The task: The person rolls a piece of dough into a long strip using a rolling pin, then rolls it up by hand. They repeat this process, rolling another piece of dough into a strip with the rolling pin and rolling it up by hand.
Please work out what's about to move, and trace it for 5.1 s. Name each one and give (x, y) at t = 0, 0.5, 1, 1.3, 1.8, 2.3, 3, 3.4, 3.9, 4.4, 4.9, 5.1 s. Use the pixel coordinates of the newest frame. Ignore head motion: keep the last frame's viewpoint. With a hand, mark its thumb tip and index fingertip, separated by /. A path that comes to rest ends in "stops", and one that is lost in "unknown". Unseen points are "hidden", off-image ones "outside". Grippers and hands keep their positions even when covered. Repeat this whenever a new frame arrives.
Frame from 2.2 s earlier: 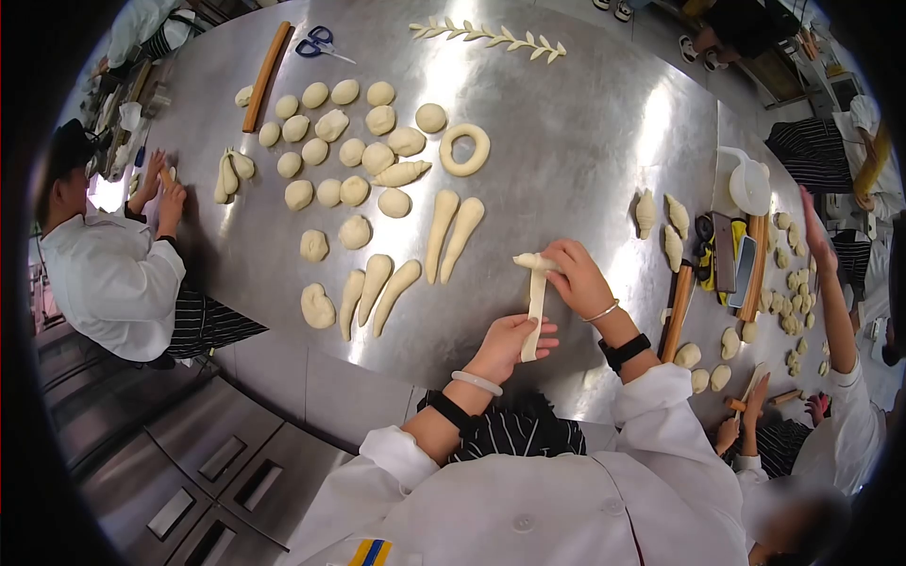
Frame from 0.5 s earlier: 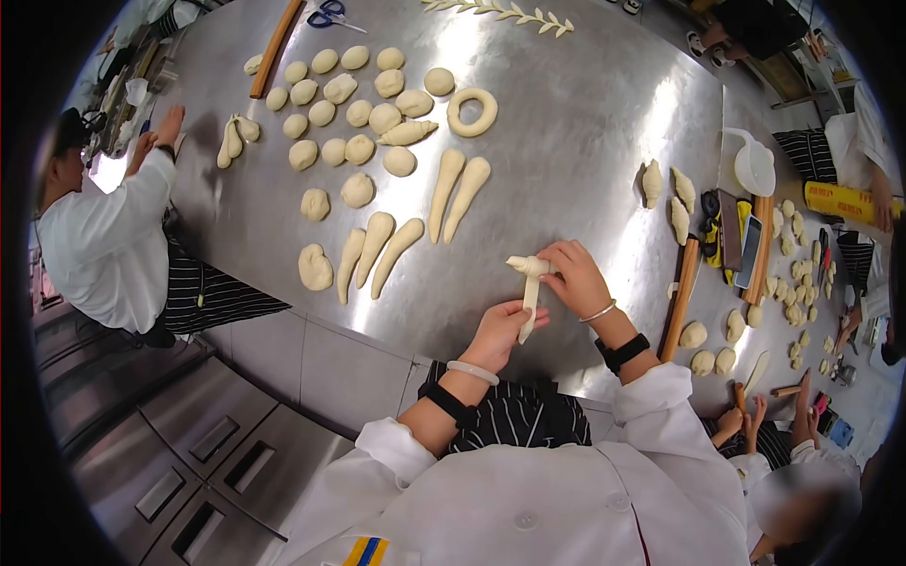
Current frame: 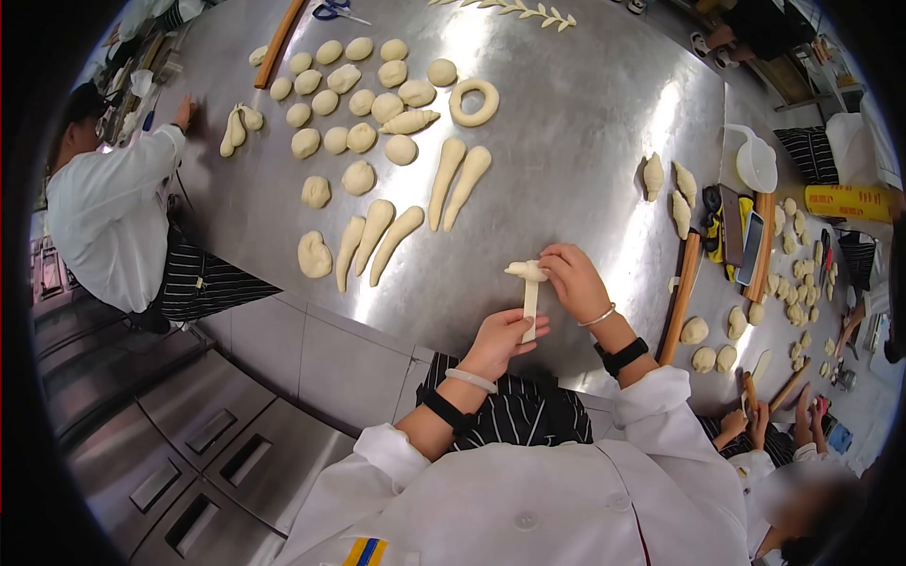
crescent dough roll: (531, 273) (525, 284) (521, 294) (518, 303) (515, 315) (514, 326) (579, 476) hidden hidden (525, 333) (506, 308) (504, 311)
left hand: (532, 318)/(542, 314) (526, 327)/(534, 324) (524, 335)/(531, 331) (520, 333)/(528, 330) (513, 338)/(525, 332) (509, 339)/(524, 334) (562, 453)/(594, 410) unknown
right hand: (544, 279)/(542, 263) (536, 295)/(533, 274) (535, 304)/(530, 283) (536, 316)/(529, 297) (530, 330)/(526, 307) (528, 336)/(523, 317) (574, 531)/(606, 546) unknown

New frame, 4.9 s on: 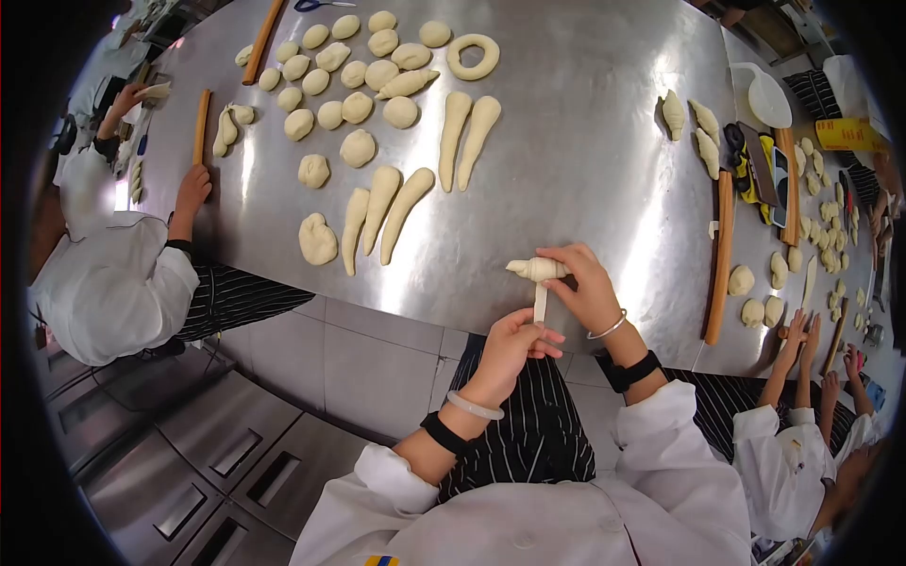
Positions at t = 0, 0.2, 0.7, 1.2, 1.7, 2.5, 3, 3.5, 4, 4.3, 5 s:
crescent dough roll: (539, 269) (538, 272) (535, 277) (534, 292) (532, 299) (530, 312) (529, 319) (530, 322) (544, 309) (590, 337) (666, 183)
left hand: (540, 324)/(551, 315) (544, 325)/(556, 326) (547, 327)/(558, 338) (545, 328)/(560, 335) (543, 333)/(558, 338) (537, 336)/(551, 342) (535, 337)/(547, 345) (528, 382)/(535, 379) (447, 418)/(457, 413) (474, 408)/(484, 402) (628, 235)/(624, 249)
right hand: (550, 284)/(544, 253) (552, 286)/(545, 257) (562, 287)/(551, 269) (561, 304)/(553, 294) (558, 310)/(553, 298) (555, 331)/(549, 323) (558, 336)/(547, 332) (547, 343)/(543, 323) (557, 314)/(539, 298) (610, 351)/(576, 318) (680, 184)/(666, 186)

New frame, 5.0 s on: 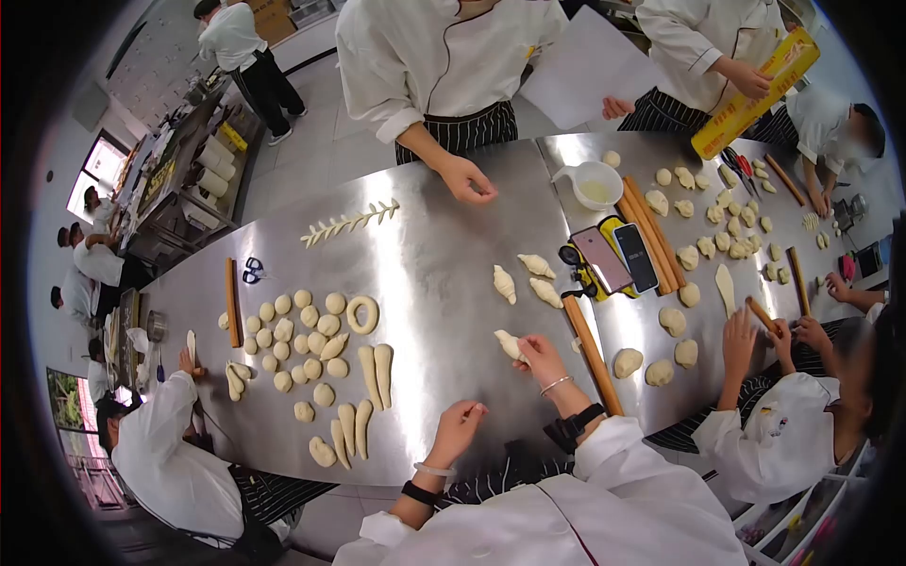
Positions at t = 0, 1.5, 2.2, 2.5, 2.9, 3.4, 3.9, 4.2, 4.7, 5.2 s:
crescent dough roll: (510, 345) (525, 319) stops
long tapered dough piece: (384, 374) (384, 374) (385, 365) (420, 353) (447, 369) (450, 386) (450, 383) (448, 367) stops
wooden rolling pin: (592, 355) (536, 464) (564, 468) (564, 453) (547, 443) (540, 436) (524, 406) (480, 368) (465, 349) (455, 360)
left hand: (479, 406)/(485, 412) (372, 424)/(355, 407) (388, 373)/(377, 359) (427, 366)/(407, 354) (448, 387)/(433, 367) (470, 337)/(455, 305) (460, 339)/(444, 308) (399, 369)/(380, 343) (430, 333)/(419, 303) (426, 327)/(428, 304)
right hand: (519, 341)/(514, 344) (536, 478)/(543, 468) (560, 480)/(568, 466) (559, 467)/(566, 454) (541, 456)/(548, 443) (531, 447)/(542, 438) (523, 423)/(532, 408) (485, 380)/(489, 361) (487, 375)/(489, 340) (474, 383)/(474, 359)

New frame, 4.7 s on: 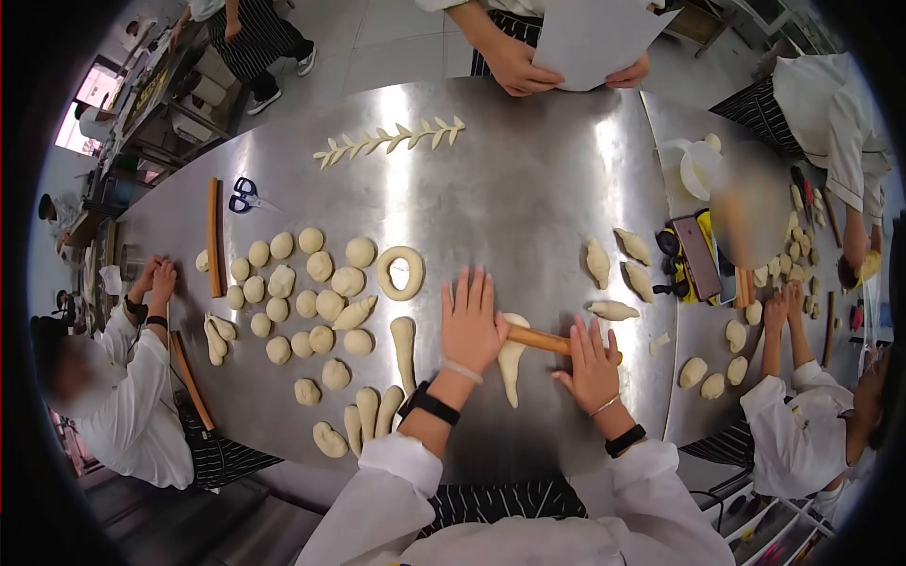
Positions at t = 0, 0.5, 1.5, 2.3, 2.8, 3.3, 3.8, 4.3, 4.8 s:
long tapered dough piece: (511, 355) (511, 355) (511, 355) (511, 355) (504, 342) (506, 337) (505, 358) (506, 375) (508, 372)
wooden rolling pin: (541, 340) (536, 359) (509, 356) (497, 341) (518, 343) (523, 370) (522, 373) (524, 415) (527, 424)
left hand: (498, 314)/(491, 273) (508, 315)/(515, 282) (482, 396)/(467, 370) (476, 358)/(469, 336) (520, 387)/(496, 371) (507, 401)/(509, 402) (509, 428)/(517, 439) (505, 449)/(513, 458) (510, 453)/(510, 460)
right hand: (557, 372)/(572, 332) (547, 384)/(554, 356) (541, 350)/(534, 322) (511, 353)/(506, 334) (508, 346)/(512, 312) (481, 386)/(486, 342) (486, 385)/(494, 346) (498, 442)/(507, 409) (503, 411)/(512, 380)

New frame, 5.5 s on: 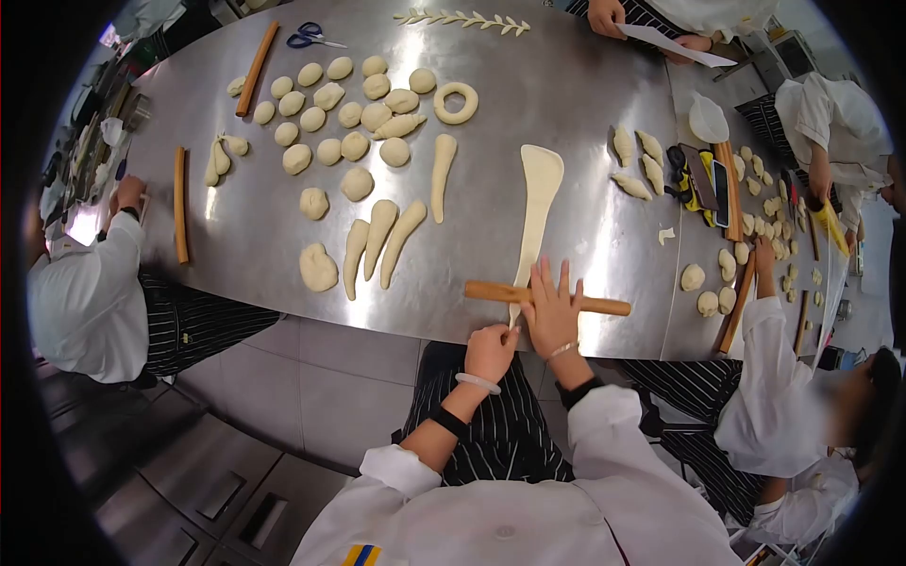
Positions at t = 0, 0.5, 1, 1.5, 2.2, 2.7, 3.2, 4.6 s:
long tapered dough piece: (535, 226) (534, 230) (534, 230) (540, 207) (556, 228) (582, 134) (540, 115) (536, 134)
wooden rolling pin: (548, 299) (538, 342) (577, 202) (614, 185) (616, 175) (616, 175) (615, 164) (570, 180)
left hand: (515, 333)/(507, 342) (491, 339)/(494, 316) (576, 184)/(579, 145) (543, 148)/(550, 126) (555, 208)/(575, 188) (555, 120)/(575, 109) (532, 164)/(521, 145) (525, 235)/(521, 235)
right hand: (523, 310)/(536, 273) (561, 358)/(569, 330) (586, 249)/(600, 221) (616, 226)/(628, 201) (583, 216)/(583, 203) (601, 130)/(593, 113) (607, 208)/(616, 182) (524, 222)/(524, 184)

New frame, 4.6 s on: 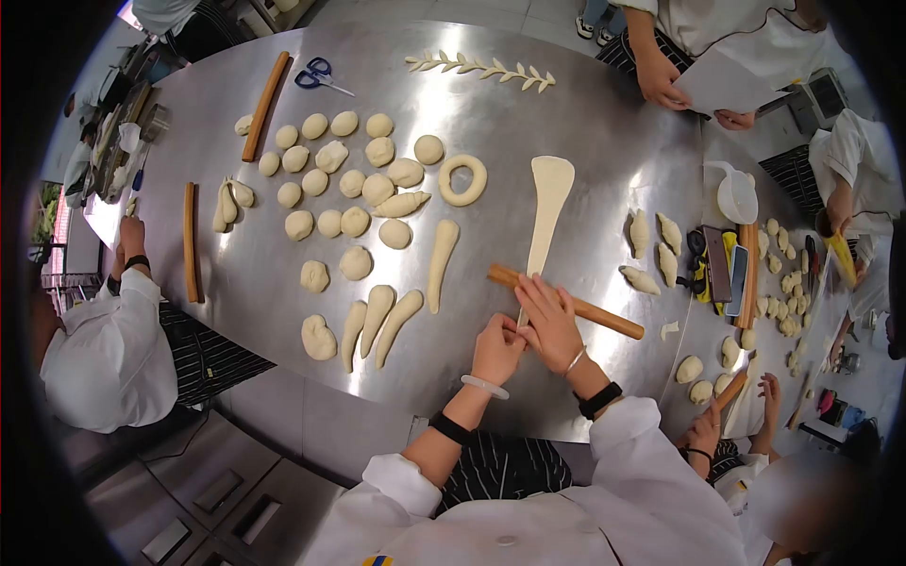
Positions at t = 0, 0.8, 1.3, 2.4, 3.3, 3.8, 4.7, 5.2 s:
long tapered dough piece: (544, 229) (540, 254) (540, 254) (541, 247) (543, 228) (543, 237) (542, 241) (539, 246)
wooden rolling pin: (566, 301) (554, 367) (560, 377) (650, 288) (672, 136) stops
left hand: (519, 332)/(515, 331) (501, 358)/(501, 356) (496, 373)/(505, 338) (554, 211)/(564, 181) (553, 180)/(560, 145) (551, 199)/(557, 159) (549, 217)/(553, 172) (544, 221)/(552, 174)
right hand: (518, 324)/(524, 283) (515, 375)/(528, 338) (520, 384)/(538, 344) (610, 330)/(628, 308) (553, 179)/(566, 152) (548, 199)/(568, 161) (540, 226)/(566, 182) (537, 233)/(561, 186)

